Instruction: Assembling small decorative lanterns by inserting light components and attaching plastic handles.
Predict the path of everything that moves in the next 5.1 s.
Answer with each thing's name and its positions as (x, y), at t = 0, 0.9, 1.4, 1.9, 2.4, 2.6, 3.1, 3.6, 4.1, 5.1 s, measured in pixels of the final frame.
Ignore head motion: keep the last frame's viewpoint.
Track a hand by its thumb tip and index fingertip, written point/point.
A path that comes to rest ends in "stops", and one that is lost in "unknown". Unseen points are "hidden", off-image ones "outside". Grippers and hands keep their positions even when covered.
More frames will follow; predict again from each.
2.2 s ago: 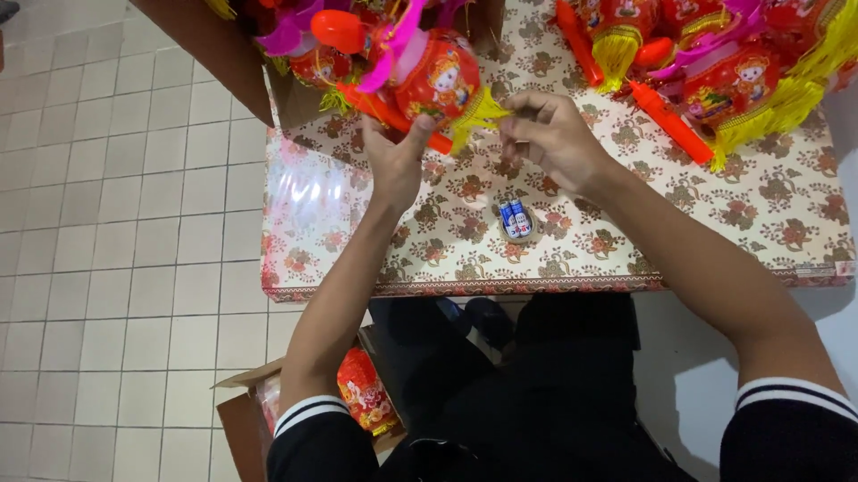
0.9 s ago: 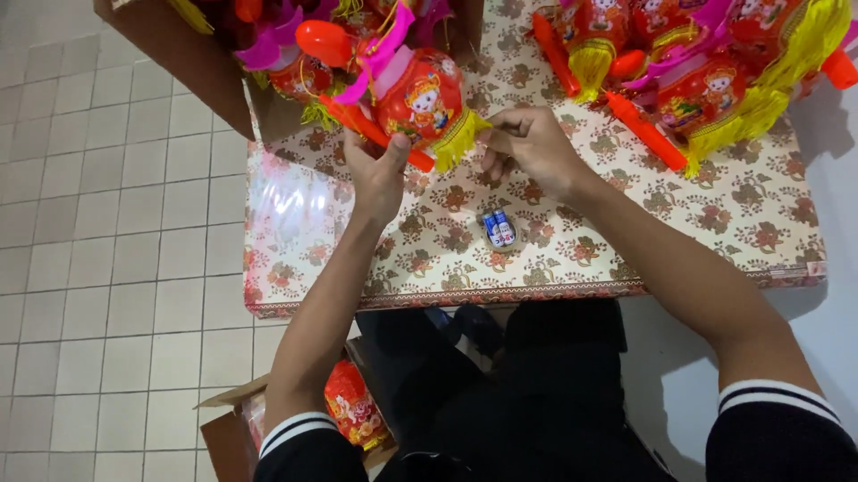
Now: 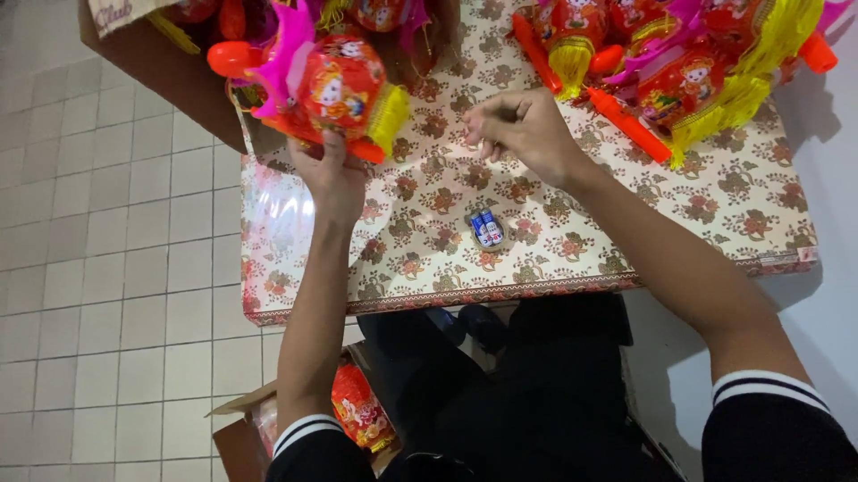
red lantern with pink top, yellow tassels and handle: (338, 87) outside outside (654, 12) stops
red lantern with pink top and yellow tassels: hidden (466, 22) (466, 22) (466, 22) (466, 22) (434, 40) (454, 39) (500, 17) outside (437, 69)
orange plastic handle tube: hidden hidden hidden hidden hidden hidden (412, 8) hidden hidden (428, 175)
left hand: (327, 133)/(311, 108) outside (587, 11)/(591, 6) (489, 47)/(494, 47) (419, 120)/(399, 70) (424, 122)/(391, 62) (422, 124)/(376, 60) (458, 135)/(470, 125) (435, 149)/(446, 138) (400, 115)/(433, 101)
right hand: (473, 124)/(470, 134) (650, 15)/outside (645, 13)/outside (496, 74)/(500, 52) (430, 50)/(434, 12) (459, 58)/(438, 43) (495, 62)/(494, 45) (518, 83)/(525, 65) (548, 42)/(543, 40) (483, 84)/(473, 76)

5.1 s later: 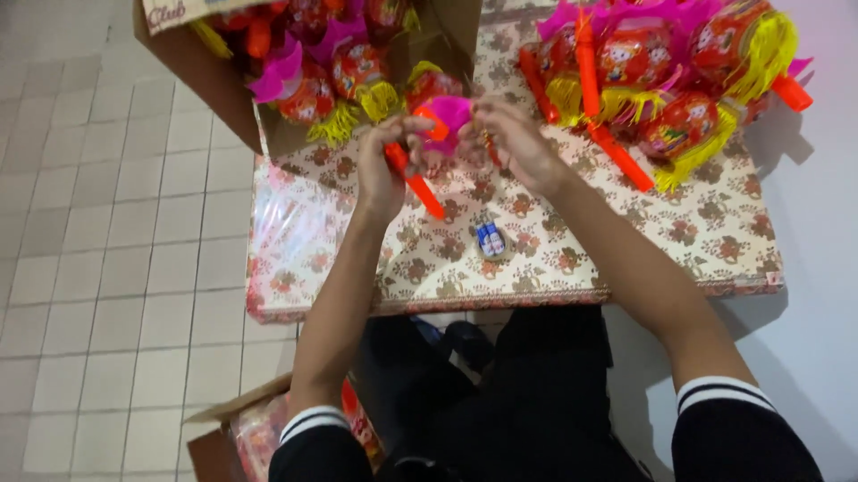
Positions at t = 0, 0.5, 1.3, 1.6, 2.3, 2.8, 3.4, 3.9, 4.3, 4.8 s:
red lantern with pink top and yellow tassels: (436, 96) (417, 104) (417, 104) (417, 104) (417, 104) (387, 139) (353, 141) stops
orange plastic handle tube: (421, 190) (449, 169) (474, 147) (468, 146) (473, 142) (477, 157) (466, 148) stops
left hand: (399, 134)/(429, 125) (401, 130)/(389, 84) (458, 156)/(456, 128) (456, 158)/(448, 135) (453, 151)/(442, 139) (476, 167)/(465, 154) (449, 163)/(441, 147) (447, 161)/(442, 144) (451, 161)/(450, 145) (444, 162)/(433, 165)
right hand: (474, 113)/(465, 106) (456, 144)/(454, 134) (458, 150)/(467, 144) (465, 146)/(467, 146) (485, 114)/(462, 113) (466, 120)/(457, 130) (478, 142)/(478, 157) (458, 151)/(459, 145) (446, 173)/(445, 138) (474, 161)/(469, 142)

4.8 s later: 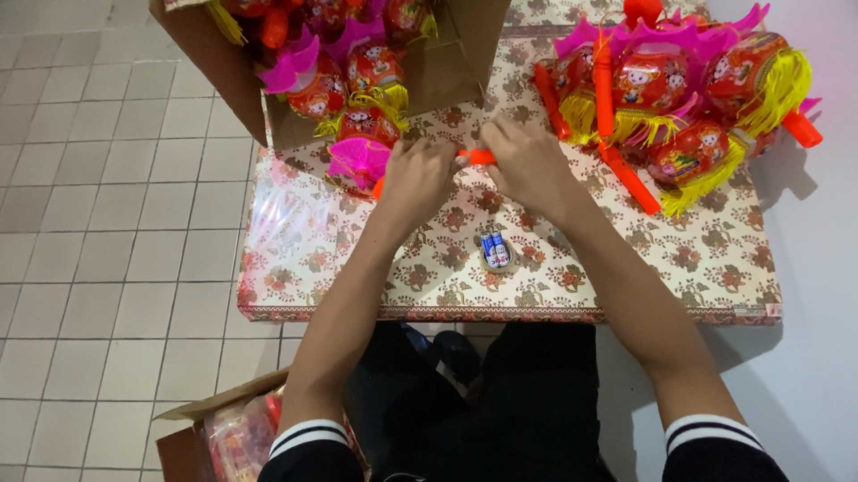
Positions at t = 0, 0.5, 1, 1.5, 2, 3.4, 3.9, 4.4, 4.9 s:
orange plastic handle tube: (485, 157) (484, 153) (469, 157) (478, 172) (480, 175) (550, 140) (507, 162) (502, 168) (506, 174)
pair of blue and white batteries: (496, 250) (496, 250) (496, 250) (501, 219) (518, 157) (561, 98) (484, 158) hidden hidden
left hand: (461, 167)/(449, 169) (491, 184)/(480, 153) (489, 160)/(478, 140) (497, 180)/(486, 164) (500, 184)/(486, 175) (446, 176)/(440, 172) (475, 177)/(479, 154) (481, 176)/(482, 168) (481, 178)/(482, 175)
right hand: (491, 169)/(489, 149) (470, 161)/(467, 131) (476, 231)/(474, 219) (499, 226)/(497, 209) (513, 166)/(522, 145) (560, 107)/(539, 105) (486, 175)/(486, 156) (488, 179)/(490, 154) (491, 185)/(495, 172)

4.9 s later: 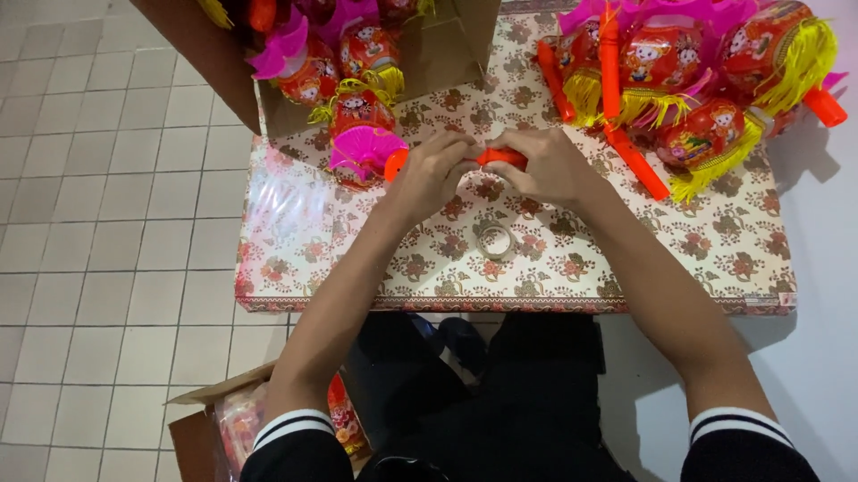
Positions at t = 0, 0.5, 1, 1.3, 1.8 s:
left hand: (478, 163)/(478, 159) (482, 167)/(483, 150) (474, 156)/(472, 140) stops
right hand: (489, 169)/(493, 155) (483, 161)/(489, 156) (479, 159)/(483, 140) (489, 144)/(496, 156) (480, 165)/(492, 137)

